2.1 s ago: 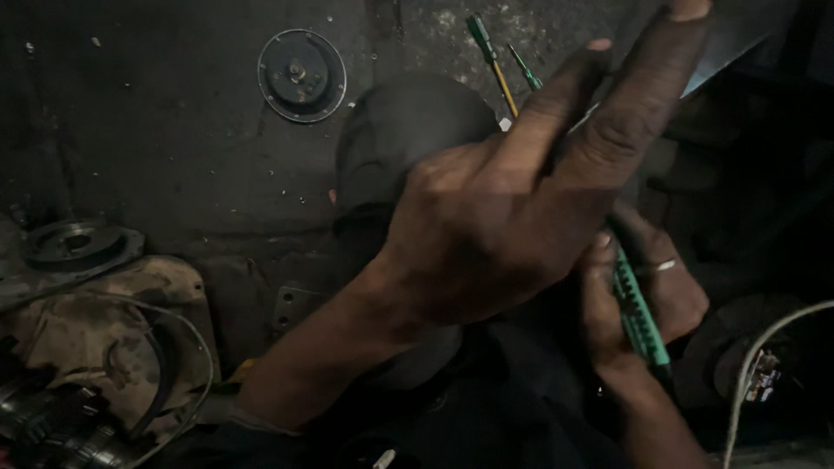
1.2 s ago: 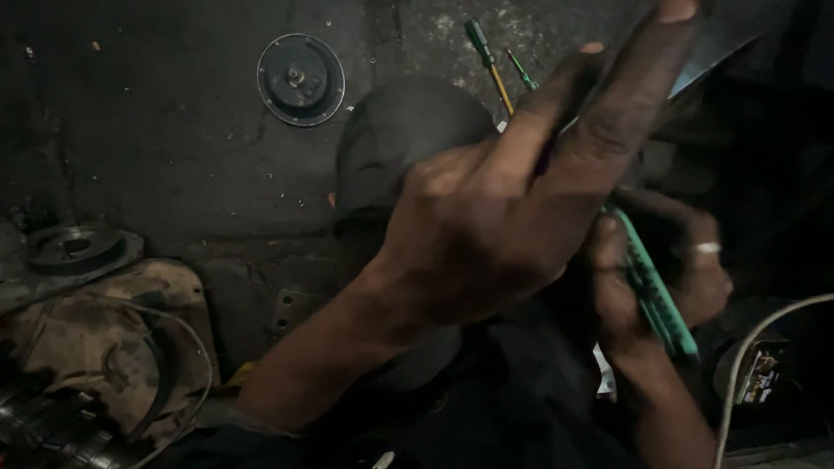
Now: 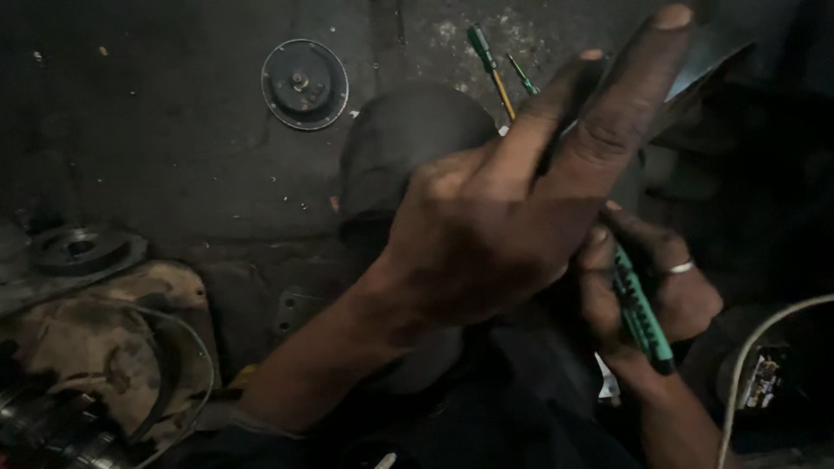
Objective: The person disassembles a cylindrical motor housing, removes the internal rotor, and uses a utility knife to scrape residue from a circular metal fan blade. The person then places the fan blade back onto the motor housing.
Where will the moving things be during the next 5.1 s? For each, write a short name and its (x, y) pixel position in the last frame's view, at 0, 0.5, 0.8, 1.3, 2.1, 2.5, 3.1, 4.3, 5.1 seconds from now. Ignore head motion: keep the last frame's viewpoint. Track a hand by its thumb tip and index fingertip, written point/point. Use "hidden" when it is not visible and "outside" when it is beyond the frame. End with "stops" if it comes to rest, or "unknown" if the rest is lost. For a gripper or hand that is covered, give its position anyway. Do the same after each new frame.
round slotted metal grille (fan blade): (688, 78) (692, 79) (552, 100) outside (552, 133) (530, 150) (561, 238) (520, 189) (511, 208)
green utility knife: (639, 305) (640, 300) (801, 123) (530, 87) (599, 137) stops
small green screwdriver: (524, 77) (524, 77) (524, 77) (524, 77) outside outside (739, 210) (674, 178) (632, 189)
left hand: (565, 161)/(603, 87) (564, 156)/(613, 78) (474, 90)/(479, 11) (340, 146)/(318, 131) (454, 105)/(384, 27) (480, 134)/(468, 109) (513, 168)/(520, 165) (504, 162)/(466, 151) (490, 176)/(465, 160)
right hand: (597, 221)/(621, 214) (600, 225)/(622, 220) (692, 174)/(731, 168) (525, 112)/(555, 98) (685, 57)/(702, 41) (720, 136)/(714, 107) (644, 225)/(635, 198) (559, 189)/(575, 186) (551, 200)/(568, 199)

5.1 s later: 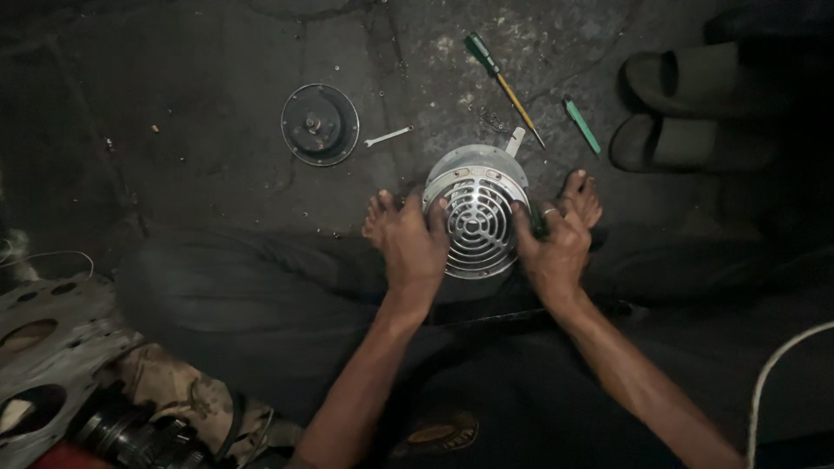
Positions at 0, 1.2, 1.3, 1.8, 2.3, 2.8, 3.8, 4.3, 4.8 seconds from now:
round slotted metal grille (fan blade): (474, 224) (481, 202) (482, 202) (484, 201) (481, 200) (475, 202) (474, 200) (477, 208) (485, 202)
small green screwdriver: (540, 219) (537, 181) (539, 180) (550, 178) (547, 168) hidden hidden hidden hidden
left hand: (441, 200)/(420, 184) (446, 187)/(427, 190) (446, 188)/(425, 188) (441, 198)/(416, 183) (448, 181)/(430, 187) (441, 181)/(430, 171) (439, 186)/(426, 159) (500, 217)/(461, 153) (507, 228)/(469, 148)
right hand: (518, 209)/(538, 205) (521, 179)/(539, 166) (520, 178)/(540, 167) (526, 178)/(542, 171) (523, 173)/(547, 157) (513, 174)/(517, 161) (492, 150)/(498, 148) (488, 162)/(491, 145) (472, 123)/(497, 136)

